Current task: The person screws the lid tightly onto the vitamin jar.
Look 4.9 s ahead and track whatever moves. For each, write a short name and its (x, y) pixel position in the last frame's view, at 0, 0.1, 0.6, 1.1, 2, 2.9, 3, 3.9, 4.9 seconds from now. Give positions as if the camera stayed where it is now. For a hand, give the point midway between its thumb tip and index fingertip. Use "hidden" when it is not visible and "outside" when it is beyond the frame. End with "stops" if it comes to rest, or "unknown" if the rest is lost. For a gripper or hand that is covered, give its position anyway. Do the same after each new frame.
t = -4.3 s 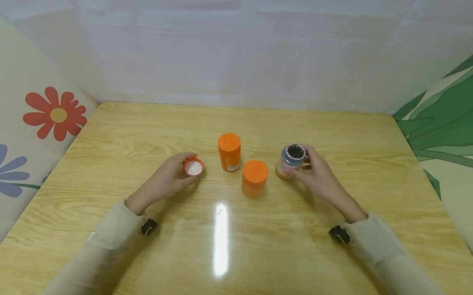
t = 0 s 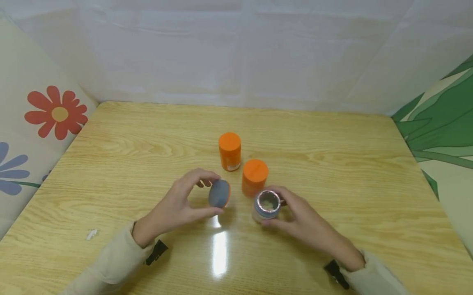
vitamin jar with blue-gray shoulder: (266, 206) (265, 206) (258, 208) (253, 210) hidden hidden hidden hidden hidden
blue-gray lid with orange inside: (220, 194) (220, 195) (224, 198) (232, 199) (246, 206) stops
left hand: (221, 198) (223, 199) (229, 199) (236, 203) (252, 209) stops
right hand: (264, 209) (262, 210) (255, 213) (249, 214) (244, 212) stops

